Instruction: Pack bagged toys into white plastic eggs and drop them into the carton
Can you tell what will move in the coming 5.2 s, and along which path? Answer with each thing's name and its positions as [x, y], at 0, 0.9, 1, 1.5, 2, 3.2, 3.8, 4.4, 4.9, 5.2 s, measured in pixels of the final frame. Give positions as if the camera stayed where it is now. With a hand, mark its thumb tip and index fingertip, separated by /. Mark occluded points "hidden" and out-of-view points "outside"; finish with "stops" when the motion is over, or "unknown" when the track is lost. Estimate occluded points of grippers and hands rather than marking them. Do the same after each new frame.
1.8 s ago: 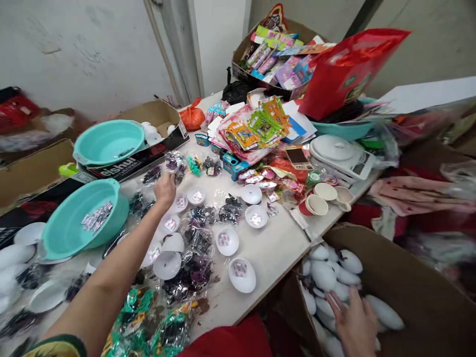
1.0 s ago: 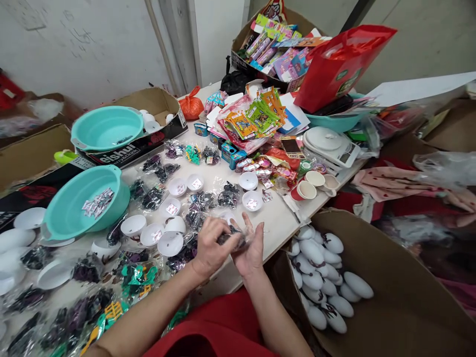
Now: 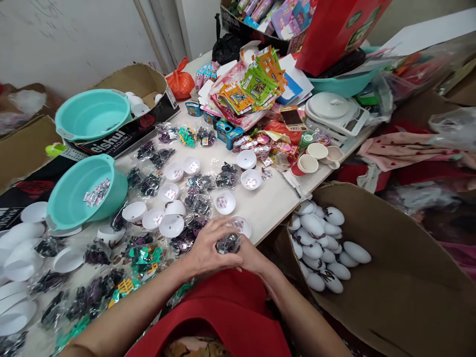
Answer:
bagged dark toy: [228, 243] [243, 244] [241, 245] [229, 251] [246, 222] [225, 234] [228, 231] [231, 229] hidden hidden
white egg bottom half: [242, 228] hidden hidden hidden [241, 234] [218, 244] [227, 239] [235, 235] [232, 225] [233, 228]
white egg top half with dark print: hidden hidden hidden hidden hidden [218, 206] [219, 237] [214, 227] stops
left hand: [240, 253]/[236, 233] [251, 242]/[253, 242] [248, 248]/[252, 247] [239, 245]/[242, 246] [231, 191]/[228, 182] [216, 196]/[213, 192] [219, 249]/[226, 226] [215, 233]/[217, 213] [215, 234]/[218, 211] [215, 238]/[222, 215]
right hand: [218, 260]/[215, 239] [237, 255]/[234, 219] [235, 255]/[229, 229] [223, 266]/[216, 227] [236, 228]/[242, 213] [221, 252]/[218, 224] [215, 254]/[214, 227] [241, 218]/[222, 217] [218, 246]/[223, 209] [223, 233]/[219, 209]

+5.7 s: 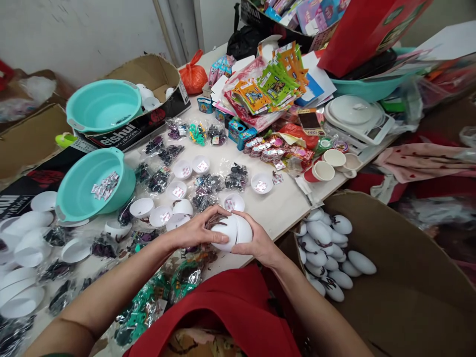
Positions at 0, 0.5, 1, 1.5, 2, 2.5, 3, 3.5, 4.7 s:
white egg top half with dark print: [225, 232] [220, 232] [218, 235] [221, 234] [219, 237] [221, 231] [217, 238] [226, 228] hidden
left hand: [227, 239]/[229, 218] [228, 231]/[226, 216] [227, 229]/[225, 219] [225, 238]/[226, 219] [225, 225]/[222, 221] [230, 223]/[225, 216] [225, 221]/[222, 222] [233, 250]/[226, 209] [232, 177]/[229, 167]
right hand: [231, 249]/[233, 213] [232, 241]/[231, 216] [229, 246]/[228, 220] [231, 249]/[231, 215] [234, 240]/[229, 220] [234, 239]/[232, 215] [235, 230]/[231, 228] [238, 267]/[250, 216] [309, 233]/[317, 235]

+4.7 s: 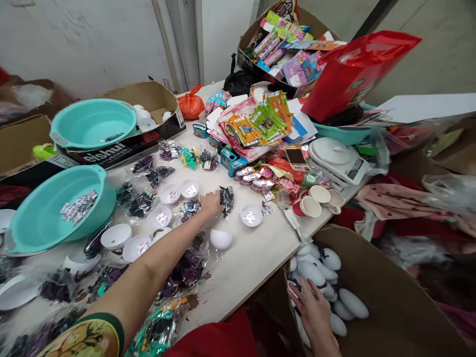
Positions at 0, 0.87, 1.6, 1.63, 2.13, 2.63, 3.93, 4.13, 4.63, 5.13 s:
bagged dark toy: [226, 200] [222, 256] [220, 260] [217, 251] [221, 250] hidden [198, 298] [185, 323] [201, 304] [210, 291]
white egg bottom half: [221, 237] [221, 237] [221, 237] [221, 237] [223, 262] hidden outside outside outside [181, 353]
white egg top half with dark print: [155, 263] [155, 263] [155, 263] [155, 263] [155, 263] [155, 263] [145, 280] [171, 276] [172, 257] [193, 284]
left hand: [221, 205]/[219, 194] [232, 253]/[227, 251] [228, 252]/[226, 255] [227, 247]/[224, 249] [224, 230]/[224, 228] unknown
right hand: [299, 278]/[307, 277] [237, 241]/[229, 243] [252, 271]/[255, 256] [242, 270]/[252, 253] [215, 271]/[225, 234] unknown

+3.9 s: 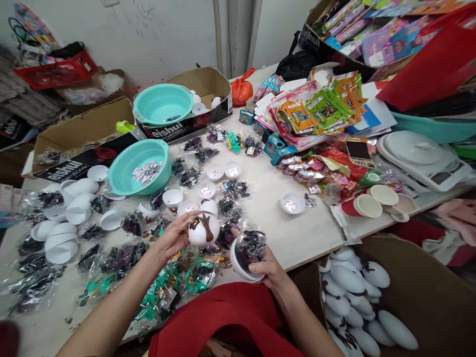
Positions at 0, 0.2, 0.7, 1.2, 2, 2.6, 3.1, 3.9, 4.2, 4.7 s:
bagged dark toy: [251, 248] [245, 258] [253, 253] [258, 248] hidden hidden hidden hidden hidden hidden
white egg bottom half: [244, 264] [245, 280] [271, 273] [276, 260] [303, 236] [305, 230] [300, 228] [294, 222] [284, 224] [274, 245]
white egg top half with dark print: [203, 229] [221, 232] [227, 217] [246, 240] [250, 235] [250, 233] [246, 232] [247, 233] [246, 236] [251, 248]
left hand: [196, 220]/[200, 214] [210, 216]/[215, 218] [217, 220]/[223, 204] [245, 254]/[252, 233] [255, 246]/[251, 220] [251, 245]/[250, 219] [248, 241]/[248, 219] [250, 225]/[246, 221] [253, 227]/[248, 223] [261, 247]/[255, 232]
right hand: [252, 268]/[240, 237] [252, 284]/[232, 245] [249, 273]/[244, 234] [247, 261]/[245, 230] [258, 254]/[263, 220] [253, 255]/[259, 217] [250, 252]/[256, 218] [254, 251]/[258, 222] [254, 254]/[260, 226] [270, 244]/[253, 249]

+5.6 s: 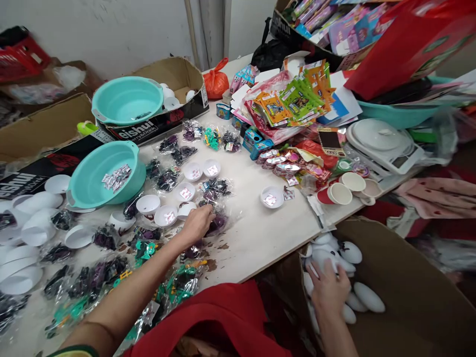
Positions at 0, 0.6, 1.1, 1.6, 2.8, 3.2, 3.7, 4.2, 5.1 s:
bagged dark toy: [216, 221] [226, 246] [236, 235] [255, 238] hidden [231, 237] [246, 244] [247, 240] [245, 244]
white egg bottom half: [271, 197] [271, 197] [271, 197] [271, 197] hidden [227, 249] [242, 255] [244, 252] [250, 250]
white egg top half with dark print: [187, 210] [187, 210] [187, 210] [187, 210] [187, 210] [188, 213] [211, 202] [214, 214] [232, 241]
left hand: [213, 215]/[211, 219] [238, 252]/[231, 232] [233, 218]/[227, 212] [264, 232]/[263, 233] [259, 239]/[266, 226] [183, 219]/[190, 205] [202, 211]/[215, 201] [222, 215]/[209, 200] [236, 239]/[233, 222]
right hand: [322, 259]/[334, 257] [231, 234]/[224, 238] [243, 222]/[242, 222] [263, 217]/[250, 224] [236, 251]/[233, 227] [224, 247]/[227, 233] [239, 250]/[243, 237] [239, 245]/[243, 234] [246, 250]/[242, 226]

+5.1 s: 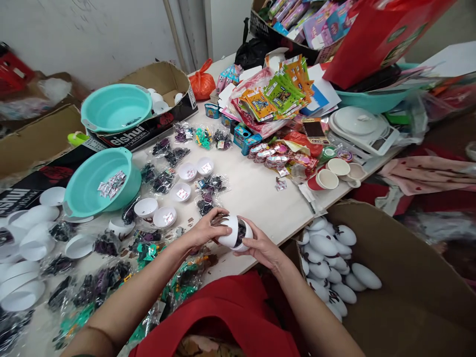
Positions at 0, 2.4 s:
bagged dark toy: [210, 184] [220, 191]
left hand: [231, 229]/[228, 214] [219, 196]/[211, 188]
right hand: [242, 238]/[237, 217] [298, 232]/[313, 232]

